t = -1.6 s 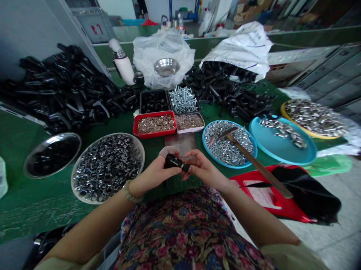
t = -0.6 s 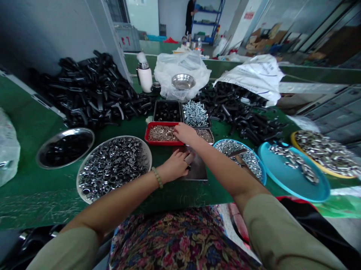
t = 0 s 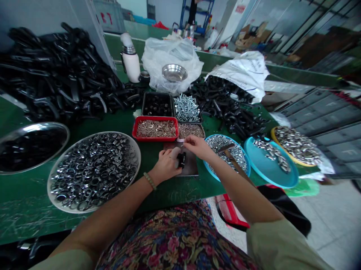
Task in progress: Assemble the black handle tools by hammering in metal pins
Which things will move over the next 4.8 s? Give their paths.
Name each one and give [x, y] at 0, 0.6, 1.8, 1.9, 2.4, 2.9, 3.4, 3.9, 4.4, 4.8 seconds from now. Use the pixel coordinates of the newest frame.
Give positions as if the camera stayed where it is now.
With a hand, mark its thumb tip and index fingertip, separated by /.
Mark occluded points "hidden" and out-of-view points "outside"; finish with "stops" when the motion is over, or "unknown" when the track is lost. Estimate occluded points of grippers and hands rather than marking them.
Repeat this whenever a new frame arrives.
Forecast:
black tool handle body: [181, 159] [181, 159] [181, 162] [184, 157] [184, 151] [181, 158] [178, 155] [177, 152] [180, 156] [187, 153]
wooden-handled hammer: [236, 164] [236, 164] [235, 159] [241, 158] [252, 173] stops
chrome metal jaw piece: hidden hidden hidden hidden hidden [202, 155] [186, 153] [187, 151] [187, 154] [183, 142]
left hand: [180, 166]/[182, 153] [181, 166]/[181, 152] [183, 165]/[188, 156] [186, 160]/[188, 152] [193, 148]/[180, 134] [183, 143]/[179, 141] [190, 159]/[182, 137] [190, 157]/[182, 133] [195, 160]/[193, 151] [193, 149]/[189, 147]
right hand: [183, 143]/[182, 143] [185, 153]/[184, 154] [224, 157]/[224, 150] [230, 159]/[231, 152] [270, 152]/[267, 148] [210, 152]/[206, 153] [190, 147]/[192, 154] [194, 153]/[192, 149] [193, 157]/[188, 156] [232, 131]/[238, 129]

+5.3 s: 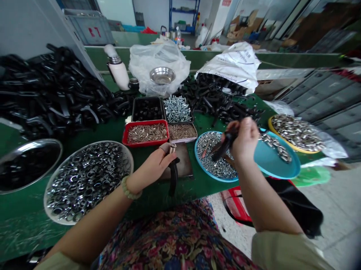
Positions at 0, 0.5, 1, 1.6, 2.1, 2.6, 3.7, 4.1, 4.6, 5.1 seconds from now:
black tool handle body: [173, 170] [165, 183] [167, 188] [163, 158] [161, 158] [161, 158] [170, 164] [169, 165] [169, 166] [171, 153]
curved black lever handle: [224, 146] [198, 185] [185, 193] [171, 161] [164, 169] [164, 169] [174, 155] [171, 154] [163, 159] [179, 164]
wooden-handled hammer: [231, 163] [231, 163] [231, 163] [231, 163] [231, 163] [231, 163] [227, 160] [203, 166] [184, 170] [222, 157]
chrome metal jaw piece: [172, 149] [173, 157] [172, 162] [177, 161] [176, 160] [176, 160] [177, 159] [176, 160] [175, 163] [182, 146]
left hand: [176, 151]/[175, 155] [175, 164]/[175, 163] [175, 166]/[174, 163] [169, 172]/[176, 167] [150, 128]/[153, 127] [148, 135]/[150, 133] [169, 160]/[172, 157] [167, 171]/[170, 160] [166, 170]/[165, 154] [171, 161]/[175, 158]
right hand: [242, 121]/[235, 127] [177, 152]/[182, 165] [176, 155]/[177, 168] [158, 132]/[158, 133] [158, 133]/[157, 133] [170, 139]/[170, 139] [217, 157]/[220, 151] [200, 161]/[195, 153] [180, 165]/[176, 157] [206, 145]/[205, 138]

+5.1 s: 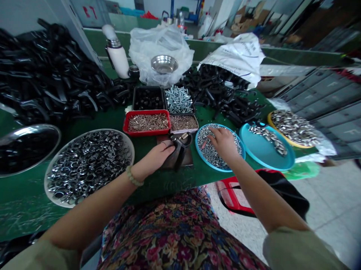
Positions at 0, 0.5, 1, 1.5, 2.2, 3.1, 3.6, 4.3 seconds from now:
black tool handle body: [172, 144] [166, 159] [166, 159] [166, 159] [166, 159] [171, 154] [172, 154] [168, 152]
curved black lever handle: [180, 154] [178, 163] stops
wooden-handled hammer: [223, 149] [236, 164] [236, 164] [236, 164] [236, 164] [236, 164] [233, 159] [202, 153]
chrome metal jaw piece: [184, 137] [175, 147] [175, 147] [175, 147] hidden [176, 147] stops
left hand: [172, 151]/[176, 149] [179, 121]/[177, 123] [182, 119]/[181, 121] [179, 117]/[181, 117] [179, 118]/[181, 118] [174, 151]/[172, 151] [172, 158]/[173, 155] [170, 161]/[174, 154]
right hand: [207, 137]/[206, 130] [184, 123]/[184, 122] [188, 122]/[184, 121] [178, 143]/[178, 144] [178, 146]/[178, 148] [208, 155]/[204, 153] [227, 156]/[229, 152] [193, 150]/[191, 142]

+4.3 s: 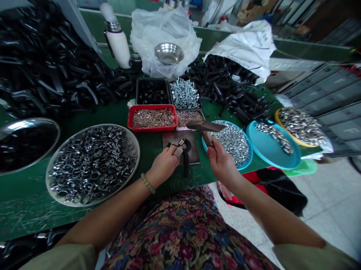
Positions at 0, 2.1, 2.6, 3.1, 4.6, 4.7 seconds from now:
wooden-handled hammer: [214, 152] [221, 168] [219, 168] [217, 168] [250, 163] [250, 163]
left hand: [178, 159]/[182, 150] [184, 148]/[184, 148] [182, 153]/[184, 149] [182, 152]/[182, 150] [179, 151]/[180, 150] [178, 151]/[180, 151]
right hand: [204, 148]/[200, 139] [214, 159]/[207, 152] unknown

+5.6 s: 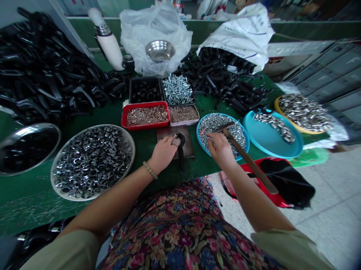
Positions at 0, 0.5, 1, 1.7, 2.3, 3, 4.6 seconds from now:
black tool handle body: [173, 145] [170, 148] [170, 146] [170, 149] [172, 146] [174, 146] [167, 150]
wooden-handled hammer: [244, 154] [244, 154] [244, 154] [244, 154] [244, 154] [236, 145] [229, 151]
small red-handled pick: [202, 132] [192, 134] [180, 136] [171, 136] [189, 129] [207, 122] [207, 122]
left hand: [176, 146]/[177, 143] [171, 138]/[174, 136] [171, 148]/[175, 147] [170, 150]/[174, 146] [174, 143]/[175, 142] [175, 149]/[178, 146] [52, 127]/[47, 135]
right hand: [209, 141]/[205, 136] [205, 134]/[200, 132] [182, 134]/[182, 134] [167, 137]/[168, 136] [198, 128]/[196, 125] [222, 141]/[223, 135] [185, 152]/[194, 154]

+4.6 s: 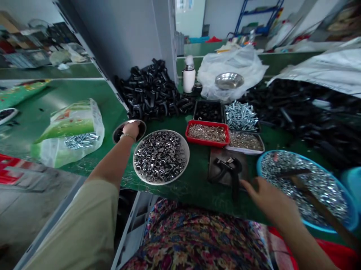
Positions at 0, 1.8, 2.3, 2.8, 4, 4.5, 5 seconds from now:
black tool handle body: [221, 170] hidden [113, 167] [113, 167] [113, 167] [113, 167] hidden
curved black lever handle: [235, 181] hidden [122, 167] [122, 167] [122, 167] [122, 167] hidden
chrome metal jaw piece: [230, 161] hidden [121, 156] [121, 156] [121, 156] [121, 156] hidden
silver bolt: hidden hidden hidden [261, 134] [229, 168] [234, 179] [341, 211]
small black knob: hidden hidden hidden hidden [232, 176] [239, 189] [347, 226]
right hand: [244, 181]/[254, 188] [237, 121]/[234, 122] [234, 119]/[233, 118] [256, 134]/[257, 133] [233, 178]/[230, 173] [243, 198]/[232, 183] [346, 231]/[344, 219]

